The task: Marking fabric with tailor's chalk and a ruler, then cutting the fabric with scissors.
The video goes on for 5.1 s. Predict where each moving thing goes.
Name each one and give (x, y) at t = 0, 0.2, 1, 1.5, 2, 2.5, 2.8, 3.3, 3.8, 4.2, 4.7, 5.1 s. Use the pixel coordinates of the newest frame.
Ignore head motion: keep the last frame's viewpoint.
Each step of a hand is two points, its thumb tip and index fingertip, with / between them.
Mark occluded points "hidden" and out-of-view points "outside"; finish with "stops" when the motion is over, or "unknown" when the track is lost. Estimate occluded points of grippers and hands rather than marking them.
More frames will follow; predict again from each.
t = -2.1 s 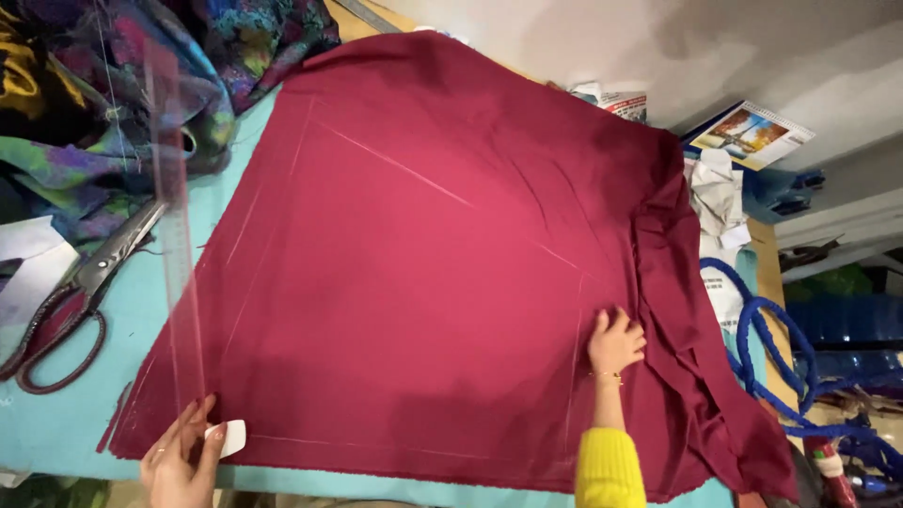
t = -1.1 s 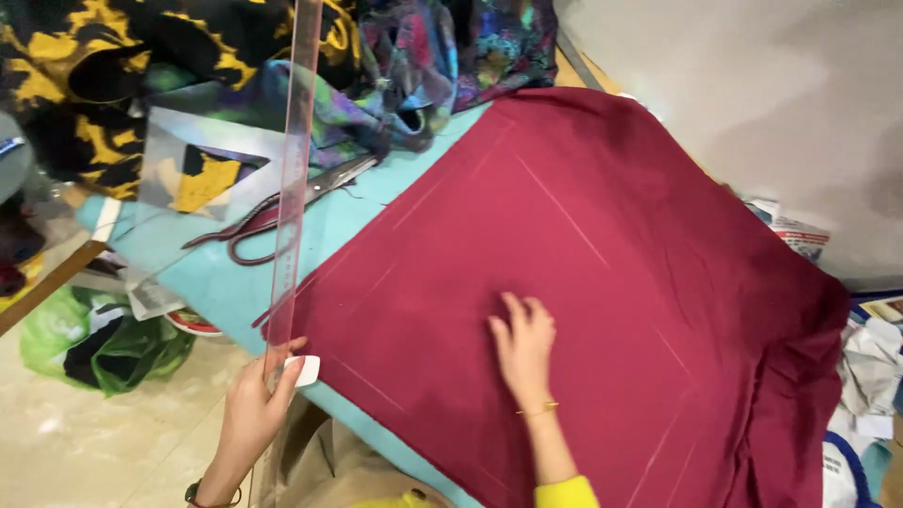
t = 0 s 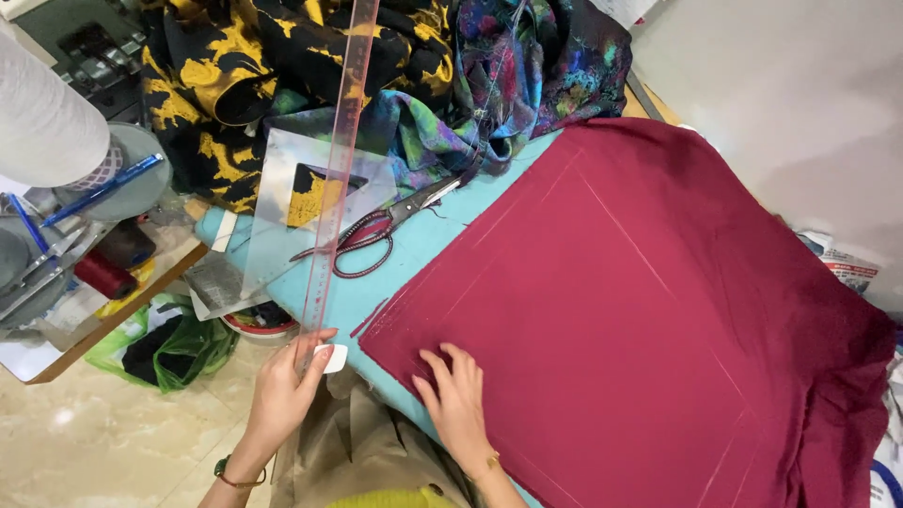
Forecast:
long clear plastic ruler: (330, 219) (326, 215) (548, 337) (547, 341) (607, 283) (637, 322) (572, 310) (539, 381) outside (597, 370) (484, 224) (382, 171)
white tailor's chalk: (333, 358) (334, 358) (594, 431) (613, 445) (613, 445) (613, 445) (613, 445) (613, 445) (613, 445) (613, 445) (645, 496) (619, 456)
left hand: (326, 350)/(331, 337) (325, 351)/(336, 334) (463, 424)/(454, 440) (477, 455)/(473, 465) (430, 382)/(437, 361) (406, 354)/(418, 326) (465, 317)/(488, 293) (470, 308)/(492, 276) (469, 307)/(487, 271) (487, 397)/(507, 370) (400, 280)/(408, 274) (341, 230)/(340, 188)
right hand: (418, 379)/(424, 355) (375, 388)/(377, 362) (602, 433)/(600, 434) (460, 490)/(480, 454) (525, 432)/(536, 430) (560, 412)/(571, 421) (484, 425)/(480, 430) outside outside (467, 507)/(466, 498) (651, 487)/(667, 507) (616, 449)/(637, 455)

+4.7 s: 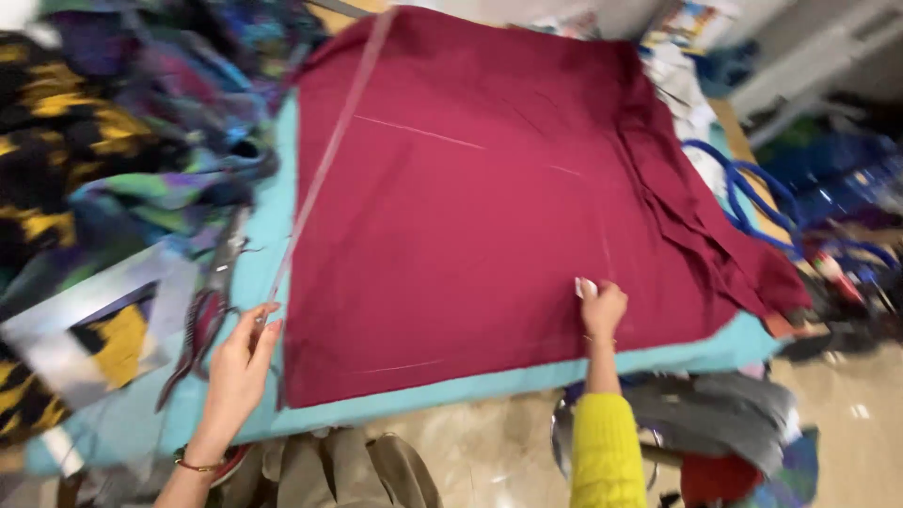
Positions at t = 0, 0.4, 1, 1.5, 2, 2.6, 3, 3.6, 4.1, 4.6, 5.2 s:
long clear plastic ruler: (302, 219) (168, 256) (163, 237) (176, 244) stops
white tailor's chalk: (584, 288) (551, 281) (266, 326) (271, 328) stops
burgundy fabric with chalk lines: (501, 212) (501, 212) (501, 212) (501, 212) (496, 197) (497, 198) (497, 198) (491, 196) (481, 198) (477, 204) (499, 205)
left hand: (275, 324)/(280, 312) (183, 336)/(140, 305) (189, 275)/(171, 250) (308, 219)/(296, 214) (306, 210)/(291, 210) (374, 221)/(366, 189) (377, 221)/(368, 189) (434, 289)/(428, 252) (478, 352)/(486, 309) (481, 351)/(487, 309) (399, 280)/(374, 248)
right hand: (582, 280)/(600, 281) (545, 278)/(559, 269) (254, 331)/(253, 309) (240, 355)/(237, 320) (386, 354)/(387, 330) (511, 271)/(534, 258) (664, 325)/(682, 332) (689, 316)/(694, 323) (695, 323)/(693, 331) (699, 331)/(704, 340) (599, 285)/(617, 271)

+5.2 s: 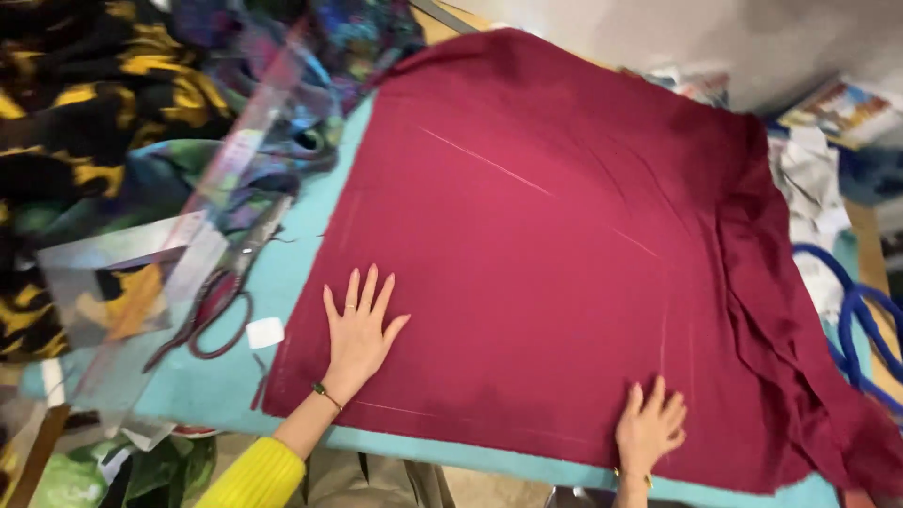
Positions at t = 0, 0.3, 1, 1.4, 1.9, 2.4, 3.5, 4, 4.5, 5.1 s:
large tailor's scissors: (236, 265) (236, 265) (236, 265) (236, 265) (243, 256) (231, 263) outside outside outside outside
left hand: (406, 317)/(391, 275) (424, 265)/(414, 227) (329, 268)/(317, 241) (213, 325)/(193, 298) (205, 318)/(194, 293) (189, 348)/(199, 328) outside (256, 419)/(256, 407) (235, 337)/(222, 333) (254, 411)/(261, 403)
right hand: (635, 389)/(663, 379) (640, 388)/(671, 382) (621, 383)/(645, 376) (416, 391)/(430, 362) (276, 449)/(298, 412) (252, 487)/(279, 445) outside outside outside outside

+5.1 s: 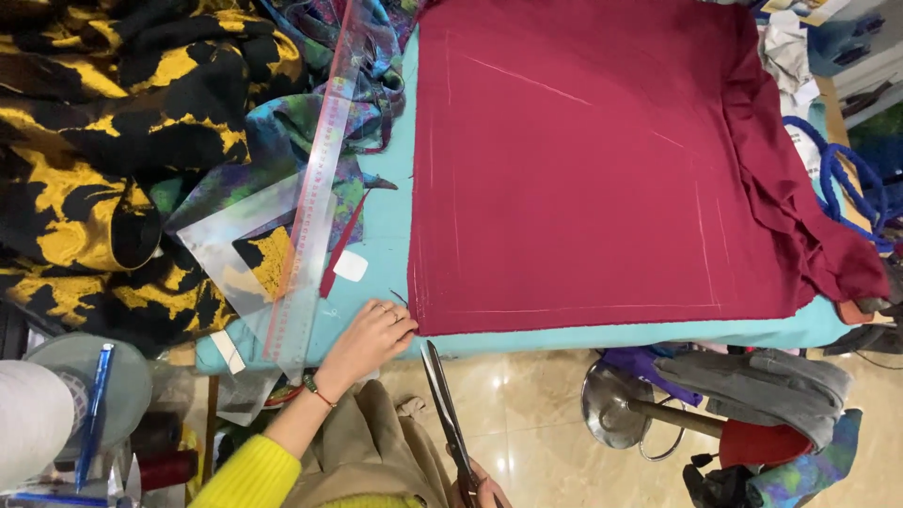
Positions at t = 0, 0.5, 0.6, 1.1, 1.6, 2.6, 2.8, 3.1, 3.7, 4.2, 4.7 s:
large tailor's scissors: (456, 444) (433, 410) (430, 399) (426, 388) (422, 348) (419, 291) (420, 289) (421, 290) (421, 294) (421, 290) (424, 280)
thin burgundy fabric strip: hidden hidden hidden hidden (410, 311) (407, 283) (407, 282) (404, 284) (397, 273) (406, 305) (408, 306)
left hand: (411, 334)/(414, 327) (408, 329)/(411, 331) (409, 329)/(411, 330) (409, 330)/(412, 328) (404, 333)/(407, 333) (402, 336)/(401, 333) (400, 335)/(400, 333) (395, 331)/(395, 327) (386, 305)/(383, 300) (403, 252)/(404, 252) (407, 255)/(405, 255)
right hand: (484, 475)/(446, 451) (444, 423)/(413, 424) (440, 414)/(412, 430) (429, 402)/(405, 402) (429, 361)/(404, 382) (427, 299)/(409, 325) (426, 295)/(406, 325) (432, 297)/(409, 326) (436, 302)/(406, 336) (433, 296)/(406, 330) (434, 286)/(410, 320)

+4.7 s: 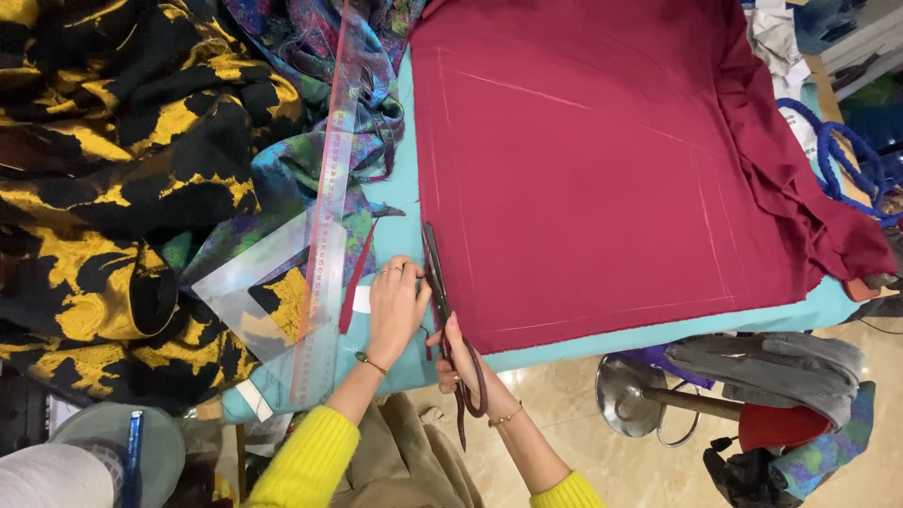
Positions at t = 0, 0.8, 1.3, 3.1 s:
long clear plastic ruler: (330, 200) (330, 200) (330, 200) (521, 215)
large tailor's scissors: (442, 306) (440, 286) (469, 423) (676, 436)
thin burgundy fabric strip: (426, 332) (429, 333) (419, 259) (446, 313)
left hand: (420, 280)/(418, 280) (418, 278)/(417, 274) (424, 278)/(412, 265) (431, 331)/(413, 311)
right hand: (453, 312)/(431, 347) (445, 296)/(431, 325) (472, 446)/(448, 447) (645, 454)/(612, 425)

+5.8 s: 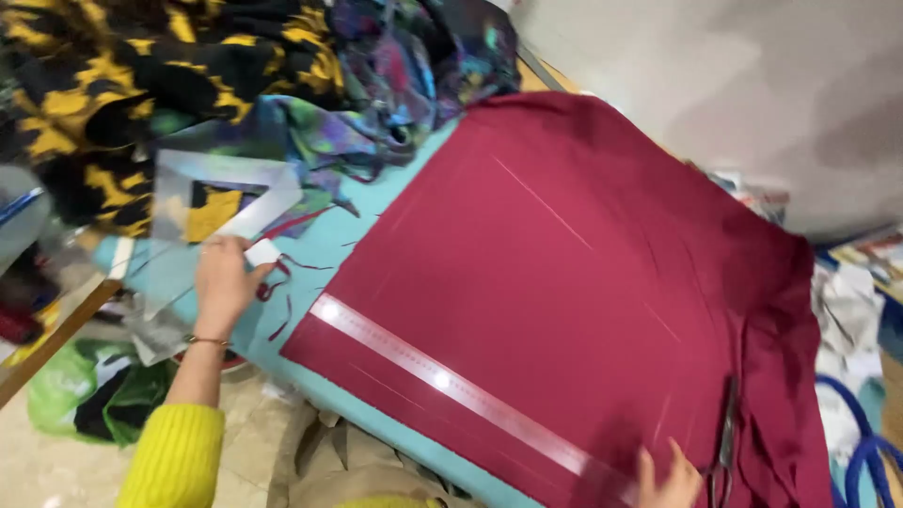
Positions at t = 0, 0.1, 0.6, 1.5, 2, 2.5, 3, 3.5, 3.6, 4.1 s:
long clear plastic ruler: (459, 387) (459, 387) (459, 387) (460, 399) (462, 401) (541, 310) (560, 258) (561, 243) (560, 241) (554, 226)
white tailor's chalk: (261, 254) (258, 250) (450, 406) (498, 463) (505, 427) (589, 354) (602, 289) (602, 274) stops
left hand: (273, 266)/(247, 246) (269, 261)/(242, 249) (435, 399)/(439, 389) (467, 418)/(468, 390) (471, 413)/(460, 395) (548, 304)/(537, 294) (524, 231)/(511, 205) (519, 214)/(506, 187) stops
right hand: (632, 450)/(661, 435) (612, 450)/(637, 432) (462, 444)/(473, 415) (497, 468)/(494, 469) (507, 431)/(509, 428) (589, 356)/(586, 358) (603, 291)/(598, 294) (601, 274)/(598, 278) (601, 273)/(599, 276) (603, 276)/(605, 280)

